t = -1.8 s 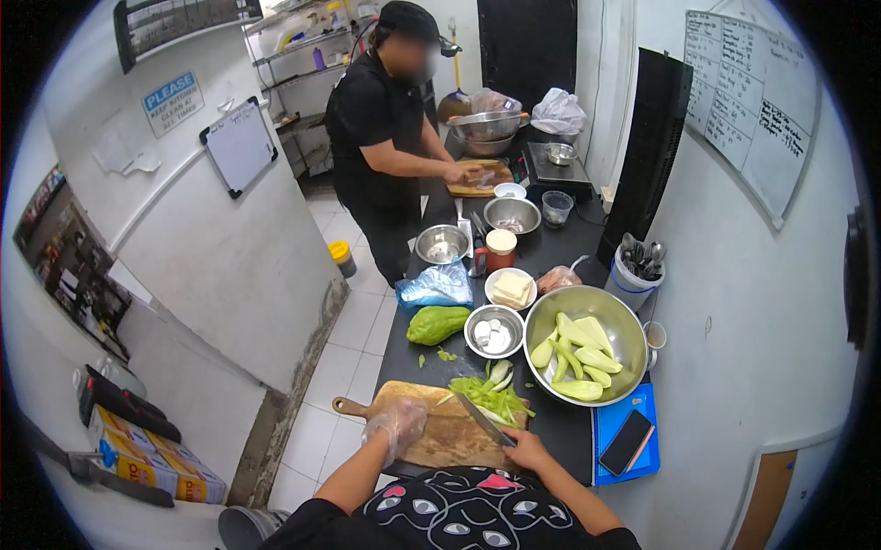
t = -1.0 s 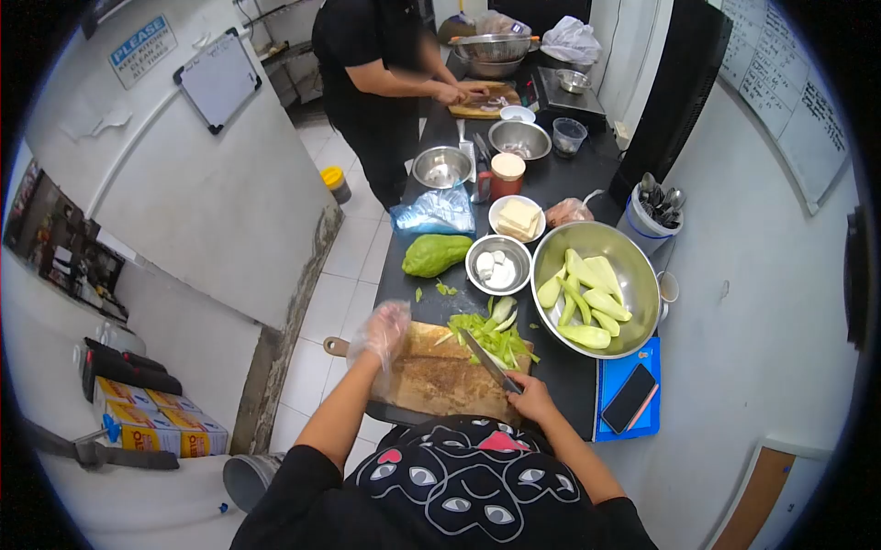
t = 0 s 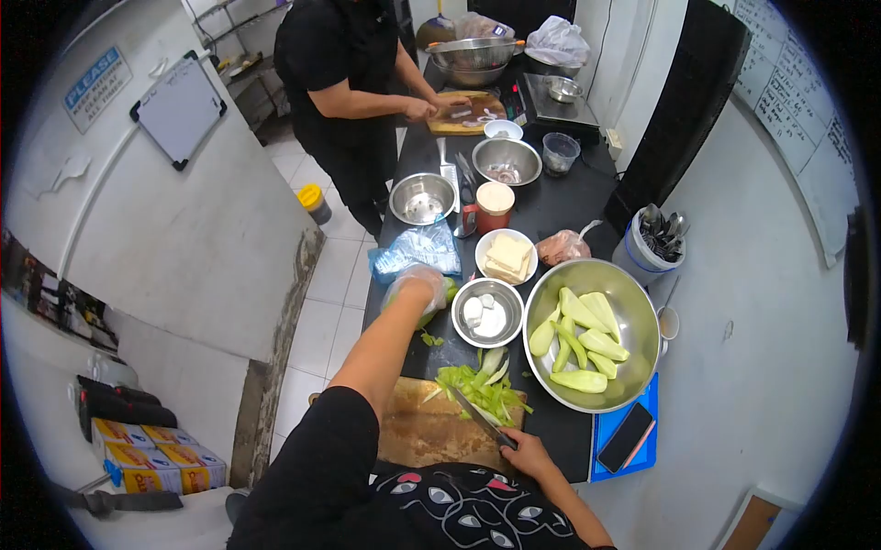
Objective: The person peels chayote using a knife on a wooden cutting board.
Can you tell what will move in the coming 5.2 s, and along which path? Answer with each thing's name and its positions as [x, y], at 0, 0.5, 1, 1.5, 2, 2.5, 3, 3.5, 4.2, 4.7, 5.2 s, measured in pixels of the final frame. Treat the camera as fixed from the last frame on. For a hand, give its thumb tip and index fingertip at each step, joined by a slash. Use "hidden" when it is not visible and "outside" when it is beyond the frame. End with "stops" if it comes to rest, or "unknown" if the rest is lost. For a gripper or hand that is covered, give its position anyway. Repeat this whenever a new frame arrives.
kitchen knife: [482, 419] [483, 422] [483, 427] [486, 423] [478, 398] [475, 359] [456, 346] [476, 372] [467, 380] [457, 382] [467, 379]
green chayote: [438, 294] [411, 331] [401, 342] [414, 394] [418, 408] [443, 426] [429, 410] [441, 424] [445, 430] [442, 428] [453, 430]
left hand: [438, 296]/[432, 286] [414, 311]/[410, 314] [374, 325]/[399, 322] [385, 372]/[409, 370] [377, 387]/[408, 381] [399, 397]/[418, 388] [408, 414]/[397, 381] [400, 426]/[398, 396] [433, 435]/[427, 400] [428, 420]/[425, 395] [430, 432]/[432, 403]
right hand: [502, 450]/[502, 430] [503, 450]/[505, 431] [501, 455]/[499, 435] [501, 454]/[500, 434] [479, 438]/[478, 436] [462, 406]/[449, 390] [446, 395]/[447, 375] [464, 414]/[454, 396] [464, 425]/[463, 406] [459, 425]/[465, 407] [470, 427]/[475, 406]

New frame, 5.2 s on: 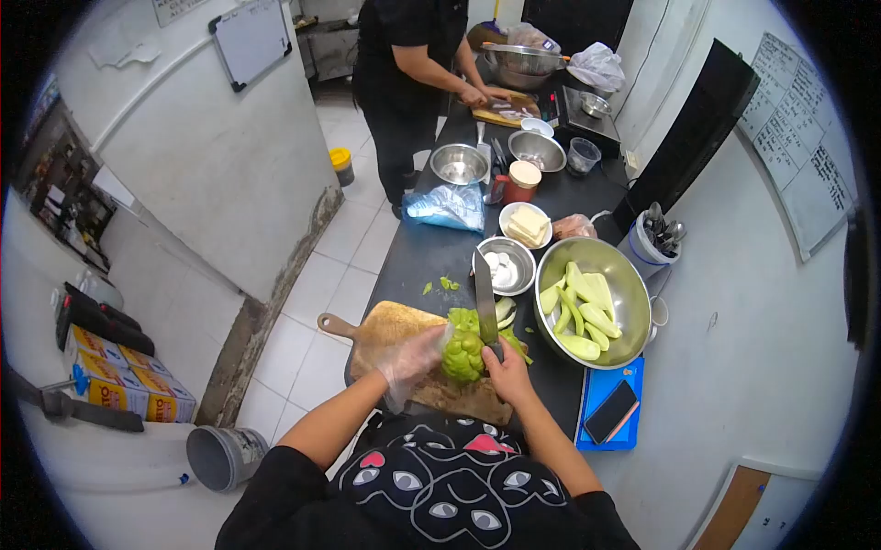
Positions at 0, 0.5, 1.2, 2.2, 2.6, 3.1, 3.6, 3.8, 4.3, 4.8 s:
kitchen knife: [486, 305] [488, 300] [451, 346] [450, 349] [459, 348] [466, 358] [473, 358] [474, 355] [456, 357] [474, 373]
left hand: [443, 352]/[447, 329] [433, 342]/[447, 336] [427, 328]/[444, 328] [413, 321]/[445, 322] [439, 252]/[431, 206] [487, 281]/[493, 245] [483, 306]/[475, 310] [480, 306]/[469, 314] [455, 305]/[447, 312] [467, 320]/[462, 330]
right hand: [482, 351]/[487, 336] [478, 346]/[480, 336] [478, 388]/[482, 371] [477, 396]/[485, 384] [484, 390]/[492, 379] [484, 389]/[493, 381] [490, 383]/[505, 375] [497, 381]/[511, 372] [482, 374]/[491, 364] [502, 391]/[499, 378]

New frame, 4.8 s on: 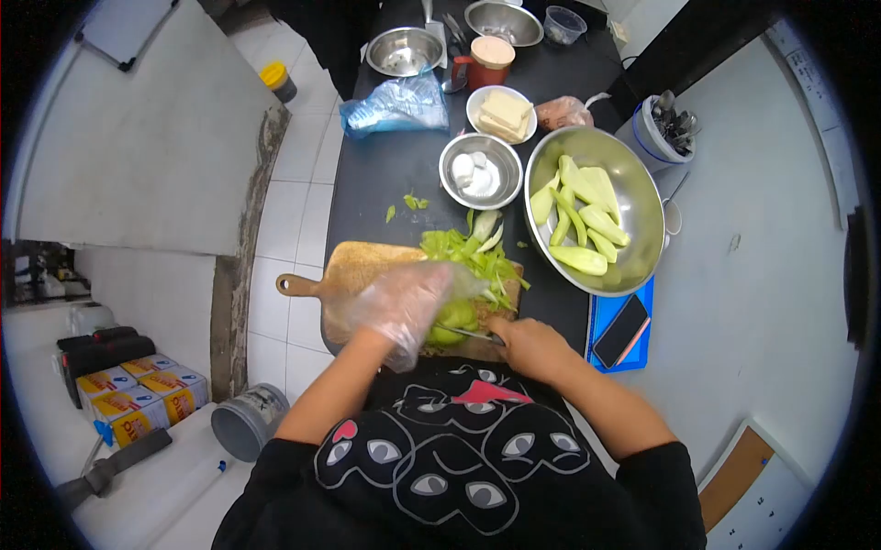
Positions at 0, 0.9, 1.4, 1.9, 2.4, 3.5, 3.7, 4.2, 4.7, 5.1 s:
kitchen knife: [461, 331] [480, 336] [481, 333] [492, 342] [481, 330] [475, 312] [471, 308] [460, 300] stops
green chayote: [452, 320] [466, 324] [465, 323] [470, 330] [451, 316] [458, 297] [459, 296] [417, 266] [416, 281] [409, 282]
left hand: [441, 272]/[438, 277] [469, 283]/[464, 278] [463, 275]/[464, 273] [457, 286]/[462, 278] [451, 281]/[452, 273] [462, 255]/[450, 254] [464, 253]/[454, 255] [390, 215]/[396, 222] [370, 217]/[368, 220] [344, 272]/[355, 274]
right hand: [498, 347]/[492, 328] [516, 356]/[515, 345] [523, 352]/[518, 347] [527, 354]/[520, 349] [490, 342]/[491, 327] [484, 331]/[497, 320] [469, 325]/[478, 309] [466, 314]/[468, 299] [473, 321]/[480, 324] [470, 321]/[478, 314]

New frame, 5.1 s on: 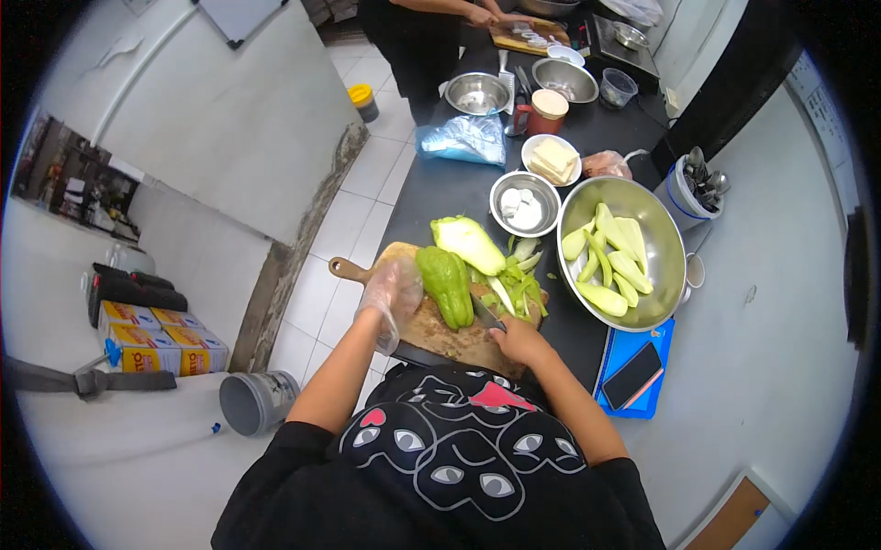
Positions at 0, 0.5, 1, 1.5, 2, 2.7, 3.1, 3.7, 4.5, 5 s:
kitchen knife: [486, 312] [451, 306] [483, 283] [502, 288] [454, 305] [447, 315] [458, 322] [459, 322] [462, 325] [436, 285]
green chayote: [445, 286] [420, 291] [415, 279] [458, 313] [448, 317] [448, 317] [448, 317] [448, 317] [448, 317] [436, 282]
left hand: [391, 263]/[399, 270] [380, 268]/[411, 270] [364, 254]/[400, 247] [399, 272]/[420, 260] [385, 263]/[387, 261] [426, 241]/[427, 234] [465, 253]/[460, 225] [470, 268]/[469, 236] [464, 270]/[461, 240] [430, 305]/[407, 277]
right hand: [491, 330]/[500, 328] [472, 339]/[482, 331] [499, 326]/[502, 312] [502, 314]/[502, 314] [483, 350]/[473, 316] [474, 352]/[471, 320] [473, 350]/[481, 343] [474, 345]/[478, 335] [473, 348]/[486, 344] [454, 317]/[466, 316]

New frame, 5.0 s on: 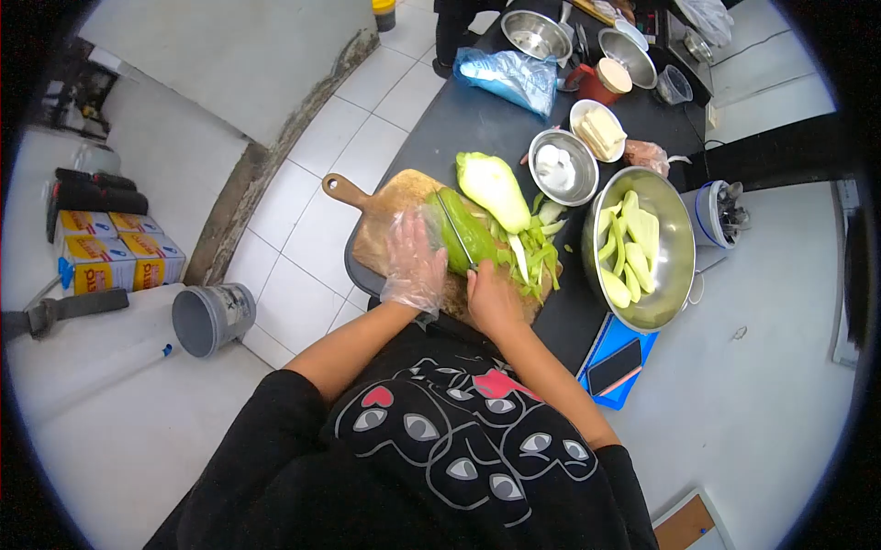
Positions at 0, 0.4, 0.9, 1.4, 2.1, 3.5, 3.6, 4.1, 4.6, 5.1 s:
kitchen knife: [457, 234] [465, 236] [476, 257] [478, 257] [495, 262] [619, 224] [626, 219] [656, 245] [598, 249] [529, 269]
green chayote: [458, 231] [460, 227] [465, 228] [467, 225] [461, 248] [550, 219] [557, 210] [617, 253] [525, 217] [526, 201]
left hand: [442, 253]/[423, 217] [454, 251]/[438, 212] [456, 249]/[442, 209] [454, 249]/[442, 209] [440, 234]/[453, 219] [555, 228]/[559, 206] [564, 227]/[558, 202] [470, 126]/[562, 140] [477, 122]/[531, 156] [471, 132]/[504, 156]
right hand: [471, 275]/[483, 275] [472, 258]/[479, 269] [493, 303]/[504, 296] [486, 293]/[497, 289] [512, 307]/[515, 305] [543, 288]/[596, 248] [544, 286]/[607, 247] [587, 309]/[607, 269] [574, 298]/[608, 257] [520, 324]/[603, 260]

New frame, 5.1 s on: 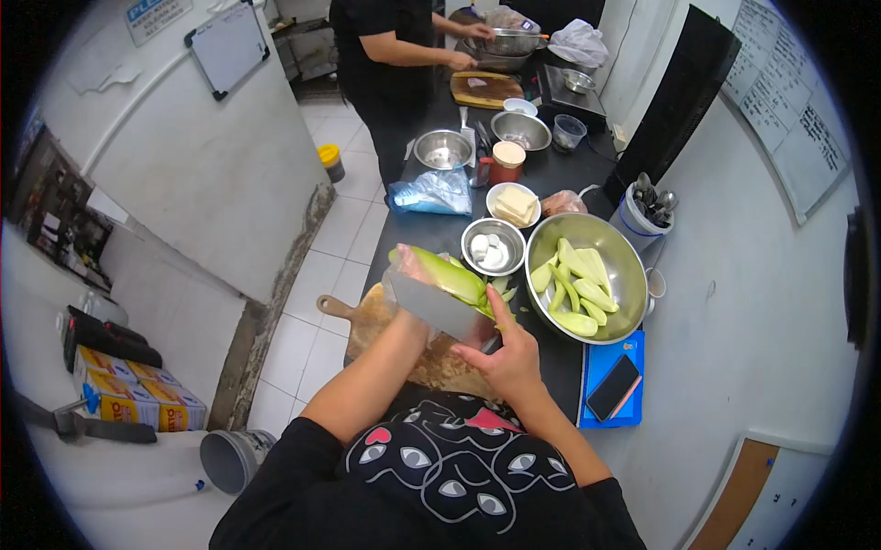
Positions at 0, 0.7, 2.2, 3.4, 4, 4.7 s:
kitchen knife: [443, 311] [451, 301] [482, 275] [481, 331] [481, 338] [483, 317]
green chayote: [443, 275] [450, 274] [459, 296] [448, 270] [460, 285] [473, 300]
left hand: [395, 244]/[426, 253] [393, 248]/[417, 255] [432, 251]/[450, 263] [426, 239]/[449, 251] [443, 246]/[466, 260] [461, 254]/[483, 258]
right hand: [455, 351]/[493, 285] [461, 344]/[496, 279] [487, 317]/[481, 304] [502, 366]/[514, 329] [503, 371]/[509, 335] [501, 353]/[513, 316]

